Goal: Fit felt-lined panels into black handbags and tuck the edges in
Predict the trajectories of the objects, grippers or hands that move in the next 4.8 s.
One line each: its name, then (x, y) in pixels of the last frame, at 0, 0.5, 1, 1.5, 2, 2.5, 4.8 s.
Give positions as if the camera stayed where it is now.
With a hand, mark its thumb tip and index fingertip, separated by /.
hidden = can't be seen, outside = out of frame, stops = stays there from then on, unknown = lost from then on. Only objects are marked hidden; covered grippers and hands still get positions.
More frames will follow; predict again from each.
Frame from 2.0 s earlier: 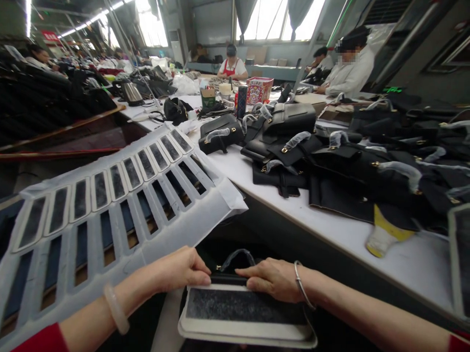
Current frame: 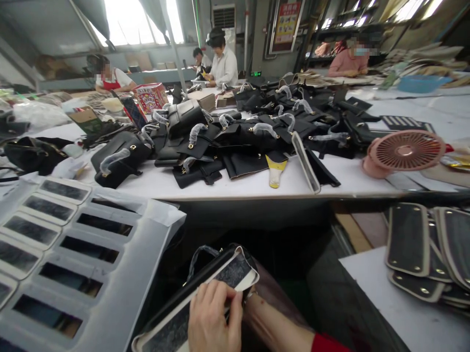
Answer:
black handbag with felt-lined panel: (198, 308) (200, 306) (198, 315) (197, 319) (200, 315) (197, 315) (203, 298)
left hand: (234, 291)/(235, 307) (232, 291)/(234, 306) (232, 290)/(235, 305) (232, 295)/(238, 308) (217, 315)/(222, 325) (196, 337)/(205, 347) (225, 327)/(240, 267)

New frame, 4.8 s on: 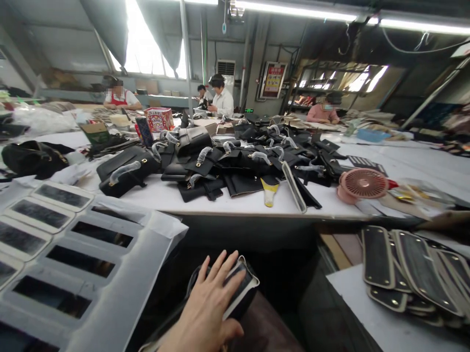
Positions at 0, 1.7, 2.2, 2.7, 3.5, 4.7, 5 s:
black handbag with felt-lined panel: (209, 305) (229, 279) (230, 285) (229, 286) (233, 284) (232, 284) (229, 282)
yellow notched scraper tool: (269, 193) hidden hidden hidden (268, 294) (261, 294) (254, 291)
left hand: (230, 334)/(244, 273) (271, 249)/(269, 281) (254, 291)/(271, 285) (257, 292)/(271, 281) (256, 287)/(264, 263) (251, 286)/(267, 257) (252, 282)/(267, 249)

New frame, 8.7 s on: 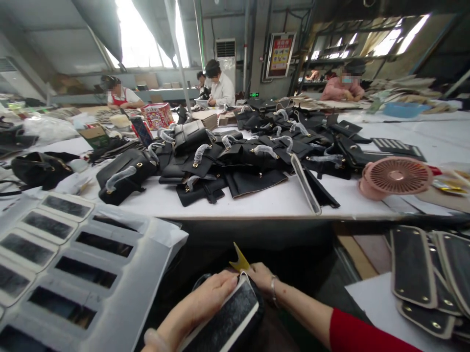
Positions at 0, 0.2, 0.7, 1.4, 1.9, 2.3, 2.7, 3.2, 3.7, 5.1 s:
black handbag with felt-lined panel: (224, 318) (224, 316) (230, 307) (231, 304) (228, 309) (217, 334) (206, 344) (204, 345) outside outside
yellow notched scraper tool: hidden (263, 247) (256, 260) (252, 266) (254, 273) (254, 291) (268, 299) (247, 286) (210, 305) outside
left hand: (239, 276)/(247, 292) (240, 276)/(244, 296) (236, 278)/(226, 253) (236, 275)/(240, 262) (237, 277)/(242, 275) (237, 282)/(239, 292) (192, 299)/(201, 281) outside/(153, 351) outside outside

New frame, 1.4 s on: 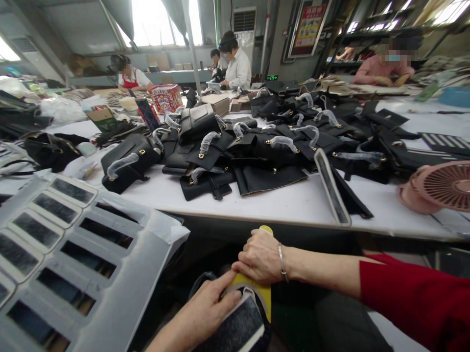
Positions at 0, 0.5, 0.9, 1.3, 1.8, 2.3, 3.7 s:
black handbag with felt-lined panel: (231, 326) (227, 332) outside outside outside outside outside
yellow notched scraper tool: (258, 282) (260, 290) (259, 312) (275, 325) (250, 303) (208, 319) outside
left hand: (239, 292)/(245, 273) (240, 294)/(246, 290) (239, 301)/(241, 311) (185, 319)/(199, 292) outside outside outside
right hand: (234, 266)/(250, 265) (235, 268)/(252, 271) (238, 278)/(255, 286) (252, 282)/(269, 298) (230, 275)/(245, 282) (185, 298)/(206, 301) outside

